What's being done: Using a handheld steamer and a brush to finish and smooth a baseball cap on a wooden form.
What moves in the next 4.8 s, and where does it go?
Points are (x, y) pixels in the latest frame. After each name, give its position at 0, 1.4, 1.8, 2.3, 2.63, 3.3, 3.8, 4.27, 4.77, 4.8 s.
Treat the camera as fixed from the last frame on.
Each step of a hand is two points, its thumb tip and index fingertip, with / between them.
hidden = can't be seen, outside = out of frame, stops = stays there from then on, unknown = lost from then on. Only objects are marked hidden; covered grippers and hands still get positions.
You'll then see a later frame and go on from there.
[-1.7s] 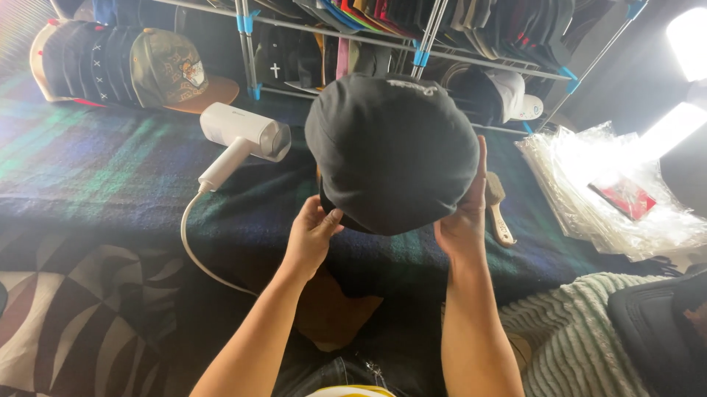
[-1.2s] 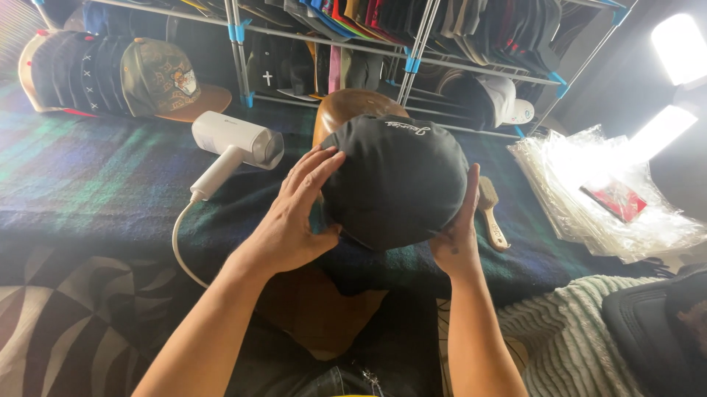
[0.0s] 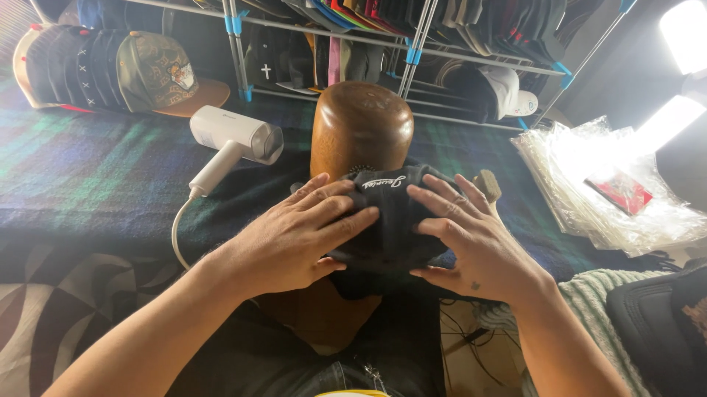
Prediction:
black SUPERPUMP baseball cap: (387, 226) (376, 234) (371, 237) (373, 240) (372, 229) (343, 227) (109, 90) (175, 56) (180, 83) (176, 82)
left hand: (342, 269)/(376, 213) (320, 153)/(330, 150) (298, 184)/(303, 180) (299, 202)/(304, 197) (286, 195)/(304, 196) (267, 222)/(266, 199) (10, 109)/outside (103, 61)/(95, 53) (131, 78)/(123, 73) (130, 78)/(122, 73)
right hand: (411, 272)/(418, 233) (451, 216)/(433, 168) (439, 219)/(440, 190) (408, 217)/(406, 192) (404, 215)/(398, 195) (353, 198)/(338, 192) (178, 55)/(173, 64) (244, 81)/(242, 73) (225, 104)/(241, 97) (218, 105)/(237, 97)

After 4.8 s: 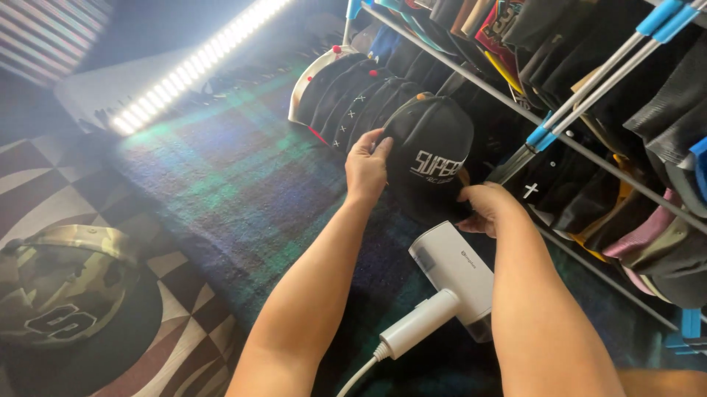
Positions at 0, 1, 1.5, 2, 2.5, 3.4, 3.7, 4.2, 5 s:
black SUPERPUMP baseball cap: (429, 157) (433, 155) (436, 154) (435, 155) (428, 149) (413, 140) (417, 141) stops
left hand: (391, 140)/(387, 129) (392, 161)/(385, 155) (397, 165)/(385, 160) (394, 169)/(383, 164) (389, 165)/(379, 161) (374, 152)/(366, 148) (375, 151)/(368, 147) (372, 159)/(370, 155) (361, 153)/(367, 150)
right hand: (453, 201)/(473, 191) (447, 207)/(464, 192) (474, 206)/(478, 196) (461, 204)/(460, 206) (445, 193)/(461, 193) (437, 188)/(440, 186) (442, 192)/(445, 187) (447, 193)/(455, 183) (462, 193)/(452, 183)

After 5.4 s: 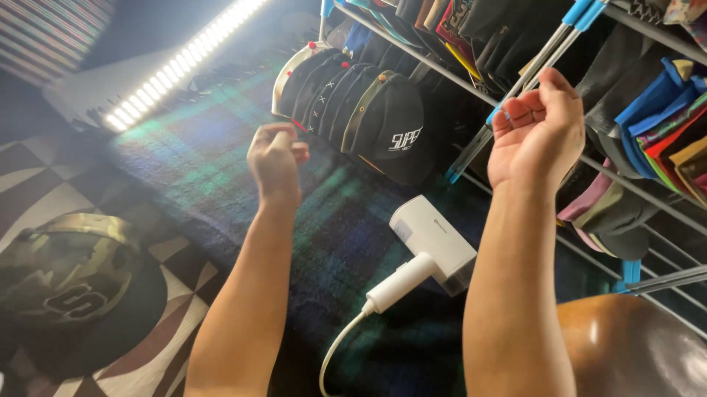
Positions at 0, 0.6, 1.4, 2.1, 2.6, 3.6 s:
camouflage cap with S logo and black brim: (77, 291) (77, 291) (90, 287) outside outside outside
left hand: (287, 139)/(292, 131) (166, 338)/(173, 323) (84, 295)/(31, 282) outside outside outside
right hand: (547, 86)/(547, 73) (218, 347)/(206, 332) (118, 310)/(140, 238) (226, 347)/(239, 346) outside outside

